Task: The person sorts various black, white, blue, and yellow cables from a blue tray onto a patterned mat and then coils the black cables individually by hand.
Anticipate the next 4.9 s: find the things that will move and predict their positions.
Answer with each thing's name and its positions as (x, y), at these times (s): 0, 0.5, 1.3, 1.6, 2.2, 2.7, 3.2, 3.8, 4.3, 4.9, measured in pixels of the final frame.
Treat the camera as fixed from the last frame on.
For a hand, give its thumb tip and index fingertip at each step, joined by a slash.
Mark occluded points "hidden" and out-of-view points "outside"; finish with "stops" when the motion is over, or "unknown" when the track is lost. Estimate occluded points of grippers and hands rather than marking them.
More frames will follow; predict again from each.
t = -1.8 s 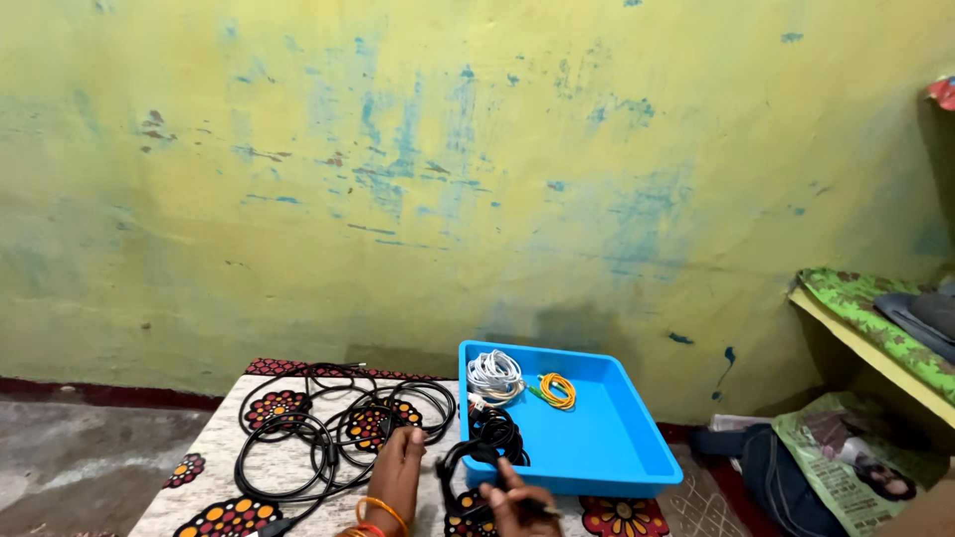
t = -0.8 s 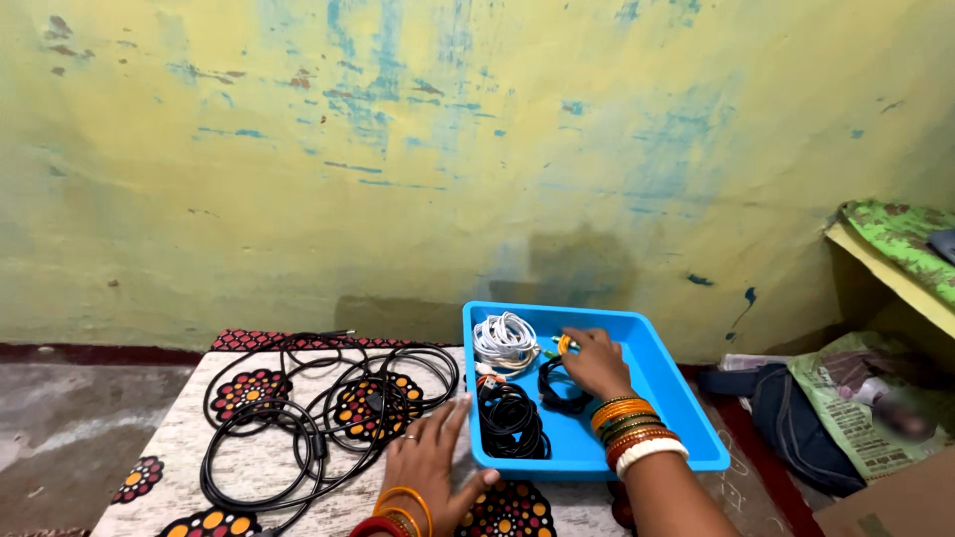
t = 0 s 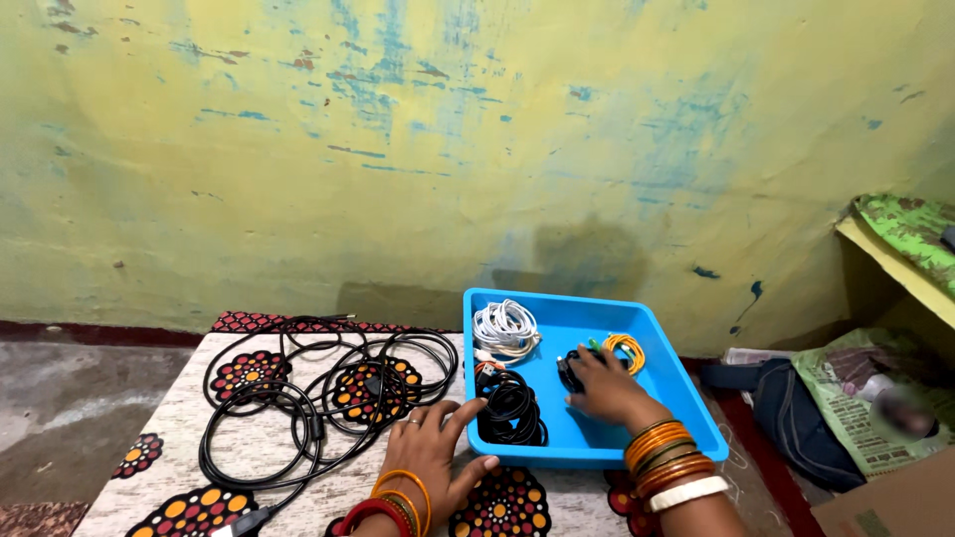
small coiled black cable: (579, 370) (565, 341) (568, 337) (568, 337) (561, 327) (567, 331) hidden hidden hidden hidden
thick black cable coil: (510, 407) (510, 407) (512, 408) (515, 408) (515, 408) (554, 392) (567, 326) (556, 329) stops
coiled black cable with plugs: hidden hidden hidden hidden hidden (522, 400) (522, 400) (523, 401) (557, 383) (534, 373)
right hand: (569, 405)/(569, 363) (561, 357)/(561, 330) (512, 378)/(518, 363) (543, 356)/(541, 344) (555, 341)/(558, 337) (563, 391)/(569, 382) (585, 321)/(598, 312) (538, 392)/(545, 379) (572, 376)/(581, 370) (536, 368)/(546, 347)

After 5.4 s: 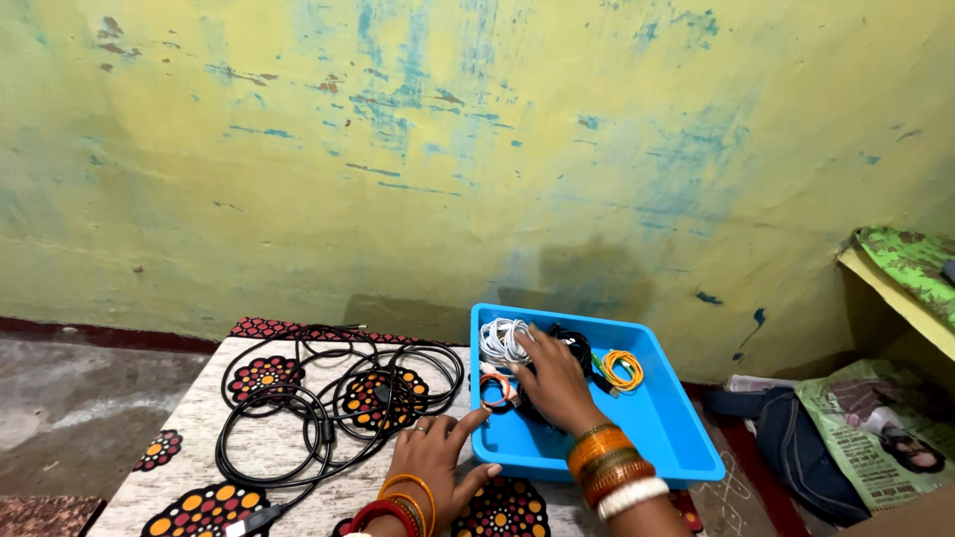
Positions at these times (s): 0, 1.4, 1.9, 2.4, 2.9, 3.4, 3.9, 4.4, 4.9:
thick black USB cable: (275, 439) (275, 439) (276, 446) outside outside (366, 527) outside outside outside
long thin black cable: (358, 371) (358, 371) (358, 371) (358, 371) (358, 371) (344, 369) (366, 384) (372, 405) (390, 379)
left hand: (497, 469)/(484, 410) (488, 451)/(486, 395) (396, 458)/(359, 402) outside (403, 521)/(395, 478) (333, 437)/(313, 400) (386, 461)/(404, 444) outside/(395, 487) (317, 402)/(296, 404)
right hand: (515, 368)/(521, 333) (494, 479)/(493, 457) (466, 488)/(469, 463) (446, 510)/(443, 470) outside/(439, 472) (458, 526)/(456, 461) (468, 497)/(455, 478) (449, 508)/(440, 500) (450, 513)/(440, 497)

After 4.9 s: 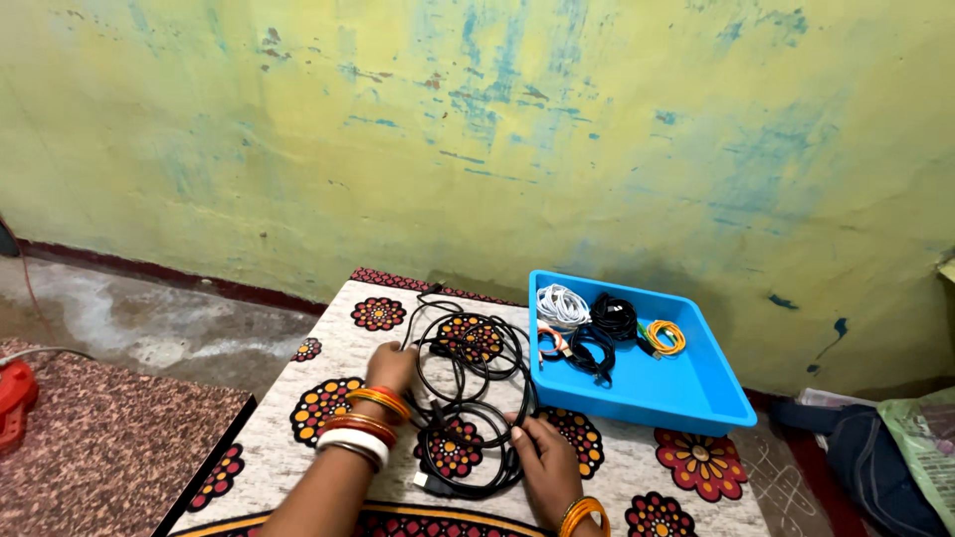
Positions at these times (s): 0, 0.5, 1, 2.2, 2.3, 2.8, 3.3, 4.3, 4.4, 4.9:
short black USB cable: hidden hidden (597, 461) (490, 443) (494, 441) (496, 440) (493, 478) (505, 460) (507, 461) (515, 445)
thick black USB cable: (470, 445) (473, 447) (463, 431) (415, 344) (415, 344) (415, 344) (415, 344) (431, 385) (426, 382) (430, 392)
long thin black cable: (466, 343) (464, 351) (431, 309) stops
left hand: (410, 345)/(392, 346) (455, 350)/(466, 343) (516, 490)/(514, 429) (446, 360)/(463, 355) (426, 354)/(450, 348) (393, 353)/(425, 349) (501, 350)/(496, 351) (457, 397)/(443, 389) (429, 383)/(401, 373) (468, 429)/(501, 397)
right hand: (516, 431)/(508, 421) (530, 418)/(553, 392) (605, 417)/(584, 406) (511, 467)/(487, 455) (514, 465)/(490, 457) (515, 459)/(492, 449) (551, 430)/(576, 385) (513, 448)/(516, 423) (512, 448)/(517, 425) (518, 443)/(526, 408)

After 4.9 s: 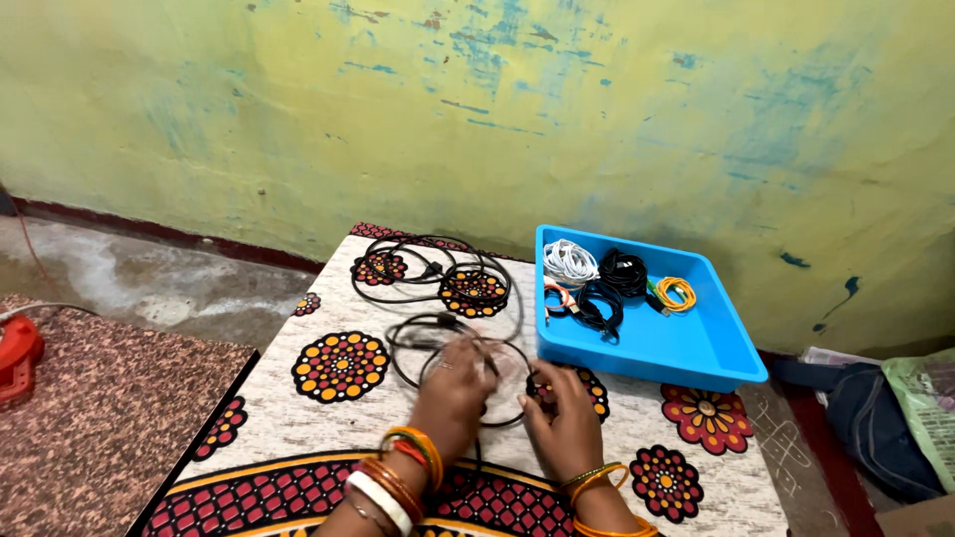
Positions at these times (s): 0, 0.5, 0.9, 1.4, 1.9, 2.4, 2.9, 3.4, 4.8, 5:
short black USB cable: (522, 403) (528, 400) (516, 402) (551, 343) (574, 339) (560, 333) (592, 337) (569, 392) (540, 380) (530, 384)
thick black USB cable: (436, 351) (441, 371) (411, 350) (414, 334) stops
left hand: (475, 387)/(508, 356) (497, 418)/(523, 377) (474, 384)/(468, 352) (438, 331)/(424, 303) (456, 362)/(439, 350) (503, 353)/(506, 311) (509, 367)/(498, 320) (537, 387)/(531, 371) (518, 379)/(513, 358) (521, 385)/(520, 352)
right hand: (525, 401)/(533, 367) (552, 397)/(541, 379) (518, 418)/(512, 376) (612, 380)/(600, 361) (580, 373)/(576, 365) (565, 385)/(558, 364) (585, 384)/(584, 380) (552, 391)/(547, 391) (566, 385)/(560, 360) (531, 391)/(528, 369)

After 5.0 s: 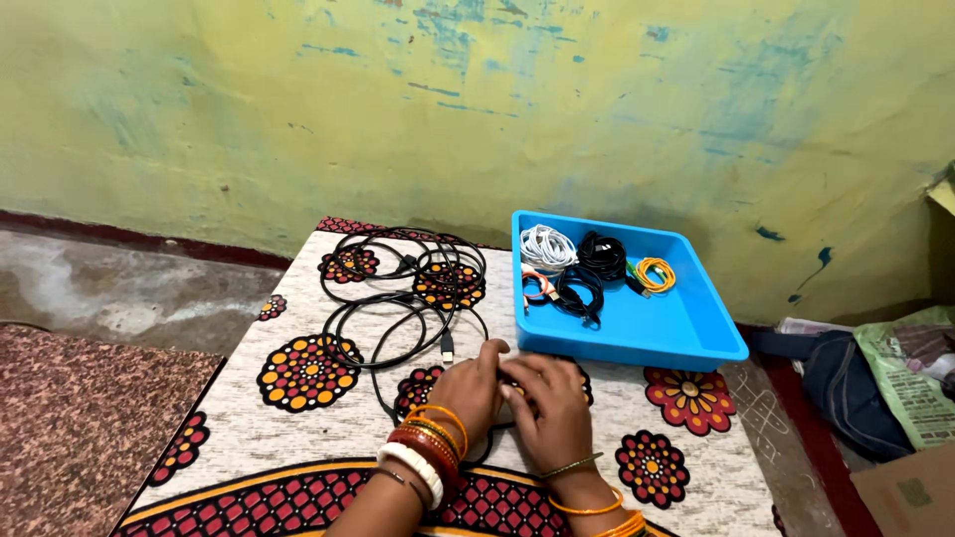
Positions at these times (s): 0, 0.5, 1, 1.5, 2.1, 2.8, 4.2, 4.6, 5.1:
short black USB cable: (510, 379) (518, 374) (515, 378) (573, 357) (537, 385) (544, 364) (525, 374) stops
left hand: (501, 379)/(499, 345) (503, 371)/(499, 348) (501, 378)/(507, 359) (501, 372)/(486, 333) (524, 381)/(512, 320) (534, 396)/(526, 359) (499, 370)/(511, 352) (509, 381)/(517, 360) (507, 383)/(517, 346)
right hand: (512, 387)/(508, 365) (549, 371)/(546, 354) (523, 383)/(519, 359) (605, 366)/(597, 357) (546, 396)/(536, 384) (564, 376)/(555, 373) (540, 380)/(540, 365) (535, 389)/(529, 351) (536, 388)/(532, 358)

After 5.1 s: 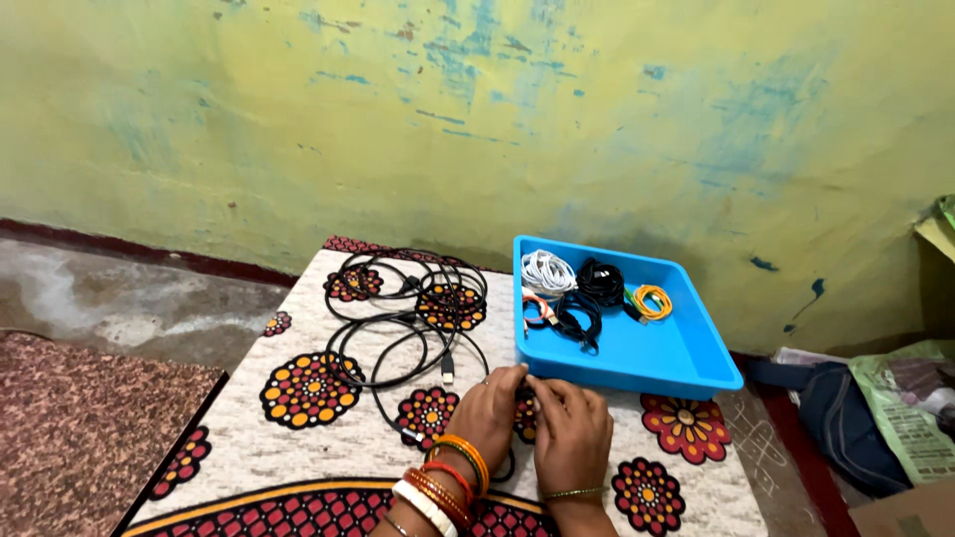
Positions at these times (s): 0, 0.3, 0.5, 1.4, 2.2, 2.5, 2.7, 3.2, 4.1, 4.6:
short black USB cable: (525, 398) (534, 393) (541, 392) (531, 390) (545, 390) (535, 387) (524, 388) (519, 400) (589, 375) (556, 378)
left hand: (509, 401)/(519, 365) (514, 405)/(522, 372) (525, 414)/(514, 364) (447, 376)/(447, 365) (521, 405)/(521, 388) (522, 387)/(517, 383) (504, 371)/(513, 377) (523, 380)/(522, 382) (487, 343)/(477, 345) (542, 417)/(537, 390)
right hand: (537, 406)/(534, 376) (530, 417)/(529, 387) (568, 395)/(573, 378) (556, 391)/(554, 376) (582, 393)/(574, 381) (564, 393)/(557, 379) (546, 399)/(540, 386) (529, 406)/(538, 369) (606, 393)/(593, 384) (569, 396)/(560, 392)

